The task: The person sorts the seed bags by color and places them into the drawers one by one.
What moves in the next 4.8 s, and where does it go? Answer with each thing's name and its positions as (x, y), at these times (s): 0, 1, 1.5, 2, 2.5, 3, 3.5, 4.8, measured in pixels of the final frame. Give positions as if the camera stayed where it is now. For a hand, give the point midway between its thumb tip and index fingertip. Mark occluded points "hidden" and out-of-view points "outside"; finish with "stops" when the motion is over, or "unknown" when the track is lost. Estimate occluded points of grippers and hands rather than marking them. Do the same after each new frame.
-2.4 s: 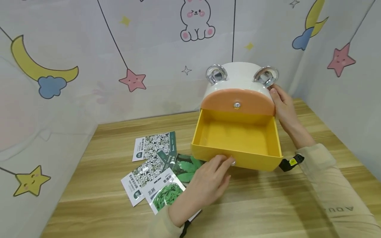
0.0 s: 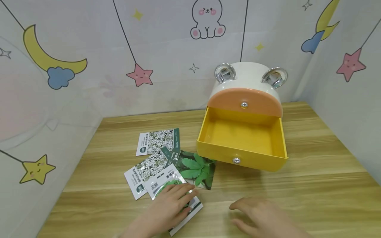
white seed bag with clover picture: (168, 186) (168, 186) (168, 186) (168, 186) (183, 193) (182, 195) (187, 193) (207, 181)
left hand: (192, 198) (167, 194) (164, 193) (165, 193) (167, 193) (165, 194) (166, 196) (171, 188)
right hand: (226, 214) (187, 216) (176, 209) (171, 208) (166, 214) (169, 212) (172, 211) (192, 196)

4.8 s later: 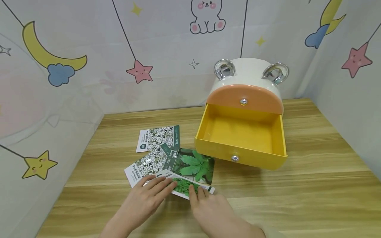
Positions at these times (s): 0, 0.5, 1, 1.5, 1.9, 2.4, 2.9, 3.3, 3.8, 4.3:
white seed bag with clover picture: (183, 185) (186, 183) (189, 177) (191, 174) (195, 169) (205, 155) (218, 142) (230, 136) (236, 132) (238, 130)
left hand: (169, 185) (168, 182) (170, 178) (170, 176) (175, 172) (186, 157) (198, 146) (203, 138) (211, 135) (215, 133)
right hand: (190, 194) (198, 189) (205, 182) (207, 180) (215, 180) (225, 166) (240, 154) (248, 146) (257, 142) (256, 139)

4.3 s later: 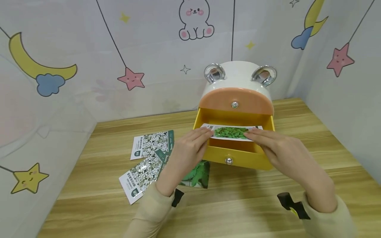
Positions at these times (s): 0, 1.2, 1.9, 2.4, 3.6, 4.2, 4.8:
left hand: (208, 136) (216, 134) (215, 133) (215, 133) (211, 149) (203, 166) (193, 177)
right hand: (248, 140) (247, 137) (247, 135) (247, 135) (230, 147) (217, 166) (204, 184)

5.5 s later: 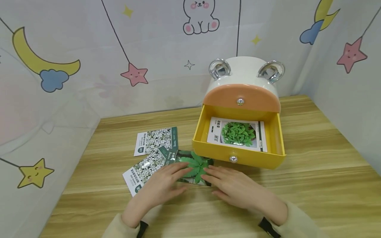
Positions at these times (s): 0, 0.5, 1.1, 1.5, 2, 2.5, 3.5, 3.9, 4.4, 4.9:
left hand: (187, 177) (184, 175) (184, 173) (183, 172) (183, 170) (183, 171) (177, 166) (173, 165) (174, 169) (174, 172)
right hand: (203, 183) (201, 181) (196, 177) (196, 176) (196, 174) (197, 175) (202, 169) (203, 170) (207, 172) (216, 176)

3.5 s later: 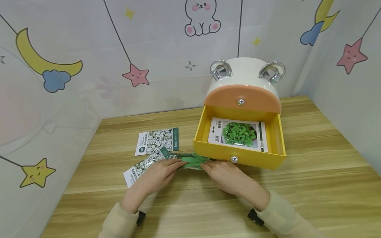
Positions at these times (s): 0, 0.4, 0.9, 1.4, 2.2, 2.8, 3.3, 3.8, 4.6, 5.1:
dark green seed bag with fern-like leaves: (190, 161) (191, 165) (193, 169) (198, 172) (208, 175) (217, 172) (224, 165) (231, 153) (237, 135) (238, 133)
left hand: (178, 166) (174, 165) (175, 169) (176, 172) (183, 176) (182, 174) (188, 166) (196, 155) (209, 140) (212, 134)
right hand: (203, 169) (204, 170) (208, 172) (217, 175) (233, 176) (244, 176) (258, 173) (271, 167) (263, 144) (260, 139)

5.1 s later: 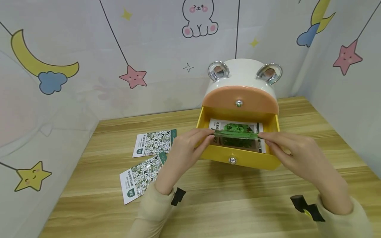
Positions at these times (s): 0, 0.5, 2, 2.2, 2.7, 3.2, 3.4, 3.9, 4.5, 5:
left hand: (210, 136) (215, 132) (218, 136) (220, 141) (229, 157) (234, 166) (235, 167) (231, 163) stops
right hand: (258, 140) (261, 137) (261, 133) (263, 128) (271, 114) (269, 108) (267, 105) (264, 99) unknown

